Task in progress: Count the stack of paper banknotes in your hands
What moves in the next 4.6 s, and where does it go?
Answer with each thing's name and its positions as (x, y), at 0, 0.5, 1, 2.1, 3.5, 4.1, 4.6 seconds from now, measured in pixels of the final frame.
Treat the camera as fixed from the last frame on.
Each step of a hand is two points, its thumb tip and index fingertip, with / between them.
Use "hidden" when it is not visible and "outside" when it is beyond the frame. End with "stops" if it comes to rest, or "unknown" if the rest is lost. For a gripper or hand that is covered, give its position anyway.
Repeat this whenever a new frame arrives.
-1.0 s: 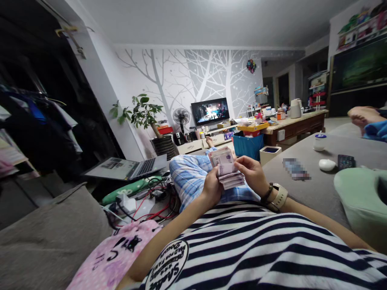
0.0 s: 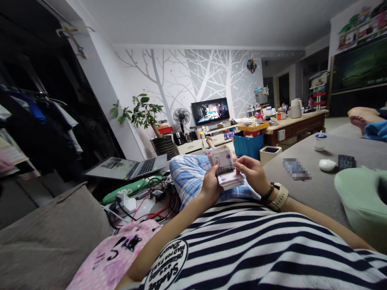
left hand: (220, 163)/(227, 160) (227, 167)/(227, 165) (224, 164)/(227, 163) (223, 165)/(227, 164) (227, 166)/(228, 163) (222, 166)/(229, 161) (223, 166)/(229, 161)
right hand: (233, 163)/(237, 169) (234, 161)/(239, 161) (234, 160)/(239, 168) (233, 162)/(237, 169) (234, 161)/(240, 169) (233, 162)/(238, 169) (234, 162)/(237, 168)

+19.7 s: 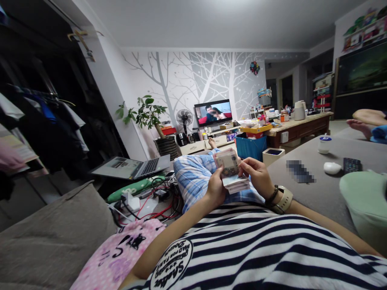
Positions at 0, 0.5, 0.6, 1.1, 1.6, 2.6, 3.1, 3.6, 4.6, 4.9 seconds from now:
left hand: (226, 162)/(236, 160) (230, 168)/(232, 162) (230, 169)/(232, 163) (226, 162)/(235, 160) stops

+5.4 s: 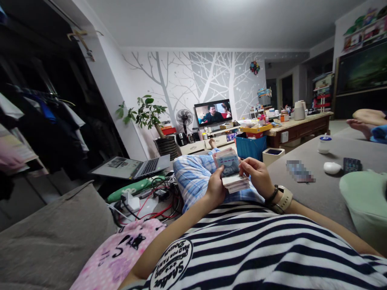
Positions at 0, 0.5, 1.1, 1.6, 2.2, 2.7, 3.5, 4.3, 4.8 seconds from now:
right hand: (240, 161)/(241, 171) (239, 161)/(244, 162) (239, 162)/(245, 170) stops

